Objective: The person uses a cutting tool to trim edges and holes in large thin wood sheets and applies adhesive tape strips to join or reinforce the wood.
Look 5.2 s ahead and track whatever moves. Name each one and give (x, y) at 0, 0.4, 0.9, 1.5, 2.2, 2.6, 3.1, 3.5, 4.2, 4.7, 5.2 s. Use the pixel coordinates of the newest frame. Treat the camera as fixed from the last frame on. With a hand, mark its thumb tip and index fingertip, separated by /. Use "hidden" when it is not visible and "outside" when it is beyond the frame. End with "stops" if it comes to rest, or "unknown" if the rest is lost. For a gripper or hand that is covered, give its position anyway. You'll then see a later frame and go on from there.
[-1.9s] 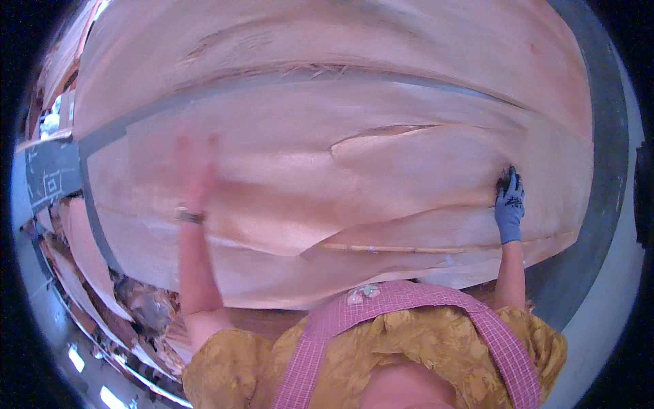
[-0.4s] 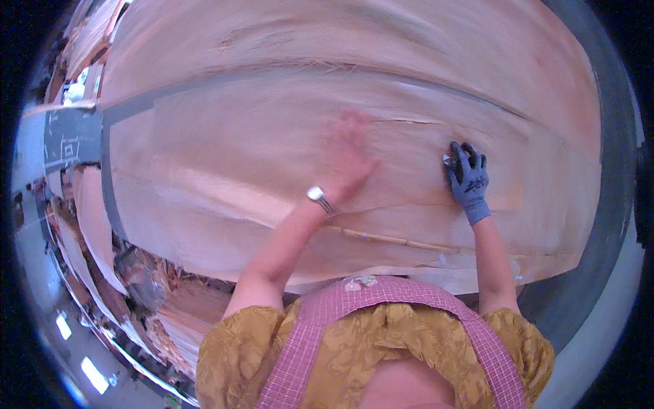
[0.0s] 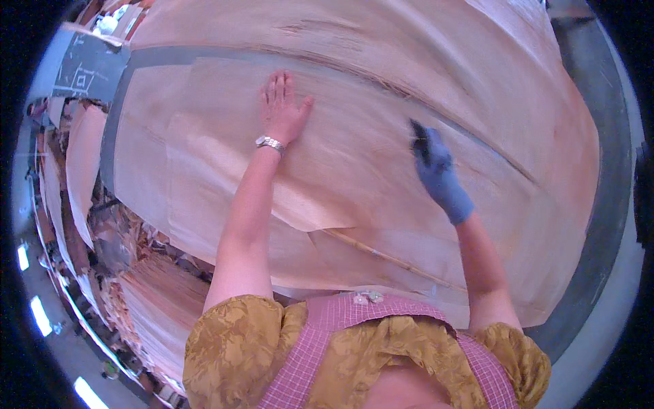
small black-handled knife: (419, 137) (302, 73) (339, 151) (390, 199) (496, 175) (522, 189) (464, 300) (413, 326) (384, 258) (94, 159) hidden
narrow wood veneer sheet: (317, 169) (317, 169) (317, 169) (317, 169) (317, 169) (317, 169) (361, 205) (314, 193) (204, 196) (82, 220) (82, 220)
left hand: (310, 100)/(287, 72) (295, 91)/(288, 73) (300, 91)/(294, 72) (392, 167)/(390, 138) (438, 168)/(447, 147) (435, 165)/(444, 144) (424, 175)/(429, 144) (279, 193)/(293, 175) (175, 173)/(177, 167) unknown
right hand: (416, 144)/(415, 131) (312, 83)/(317, 74) (346, 167)/(352, 151) (401, 210)/(398, 200) (504, 178)/(501, 176) (520, 195)/(518, 186) (463, 298)/(470, 292) (409, 328)/(414, 323) (382, 262)/(386, 254) (94, 159)/(92, 151) unknown

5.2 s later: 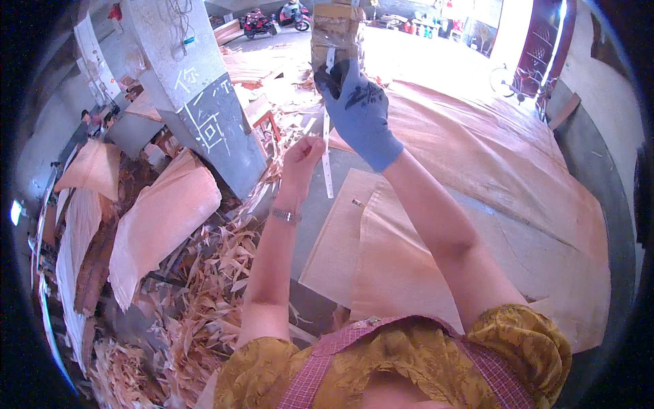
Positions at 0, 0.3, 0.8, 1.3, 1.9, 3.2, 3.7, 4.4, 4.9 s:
small black-handled knife: (327, 80) (327, 79) (376, 180) (496, 240) (502, 261) (555, 288) (568, 262) (564, 268) (566, 275)
long white tape strip: (326, 143) (333, 162) (366, 162) (478, 274) (484, 278) (530, 291) (547, 287) (546, 292) (560, 269)
left hand: (324, 145)/(325, 149) (334, 207)/(337, 208) (355, 152)/(371, 149) (489, 225)/(484, 231) (492, 228)/(487, 223) (522, 275)/(529, 267) (558, 270)/(561, 257) (558, 270)/(563, 262) (559, 258)/(564, 248)
right hand: (323, 85)/(344, 73) (325, 77)/(327, 79) (366, 178)/(369, 176) (491, 236)/(495, 220) (496, 259)/(493, 260) (551, 284)/(549, 283) (563, 262)/(562, 262) (560, 269)/(561, 275) (563, 276)/(560, 277)

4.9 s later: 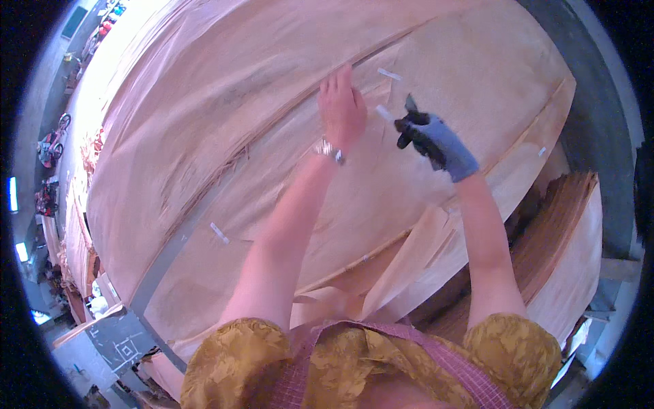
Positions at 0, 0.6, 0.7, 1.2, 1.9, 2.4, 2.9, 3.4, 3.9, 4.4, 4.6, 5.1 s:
small black-handled knife: (413, 110) (402, 123) (407, 108) (349, 120) (333, 170) (364, 285) (357, 250) (206, 69) (353, 183) (306, 125) (307, 106) (396, 44)
narrow wood veneer sheet: (363, 302) (363, 302) (363, 302) (363, 302) (363, 302) (305, 306) (256, 297) (182, 112) (202, 121) (216, 136) (215, 139) (221, 126)
long white tape strip: (386, 115) (399, 134) (391, 139) (357, 162) (294, 301) (263, 365) (237, 386) (129, 276) (246, 274) (254, 296) (248, 304) (243, 315)
left hand: (364, 96)/(358, 69) (391, 159)/(390, 134) (387, 161)/(385, 134) (325, 147)/(321, 129) (314, 145)/(311, 129) (252, 300)/(222, 276) (207, 320)/(202, 317) (50, 199)/(48, 199) (202, 190)/(188, 186) (219, 216)/(208, 202) (203, 232)/(192, 217) (202, 242)/(201, 239)
right hand: (405, 123)/(402, 127) (410, 130)/(413, 126) (408, 122)/(409, 119) (336, 134)/(338, 138) (330, 202)/(328, 195) (360, 300)/(359, 274) (359, 252)/(357, 241) (229, 67)/(199, 55) (354, 191)/(350, 161) (307, 135)/(315, 118) (307, 110)/(306, 99) (393, 39)/(388, 29)

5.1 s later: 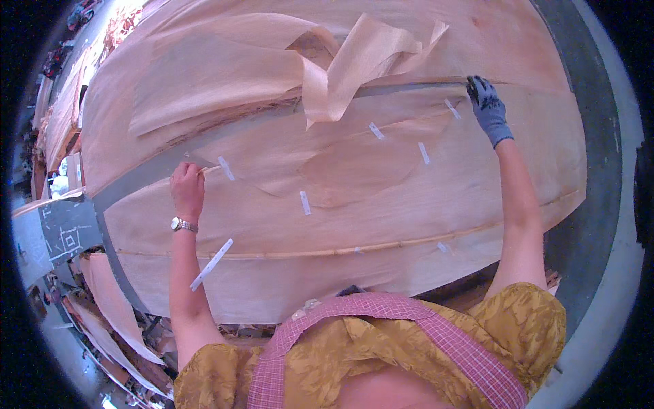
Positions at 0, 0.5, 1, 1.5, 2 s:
small black-handled knife: (472, 90) (495, 122) (503, 222) (482, 217) (411, 151)
large wood veneer sheet: (347, 210) (350, 213) (348, 229) (345, 248) (331, 259)
long white tape strip: (212, 264) (224, 308) (250, 348) (259, 372) (249, 360)
curved wood veneer offcut: hidden (338, 151) (338, 151) (338, 151) (337, 172)
left hand: (199, 174)/(199, 170) (197, 219)/(196, 217) (227, 281)/(227, 281) (247, 312)/(248, 310) (224, 295)/(221, 286)
right hand: (472, 84)/(474, 74) (497, 124)/(497, 115) (503, 221)/(505, 211) (476, 217)/(476, 206) (413, 162)/(407, 148)

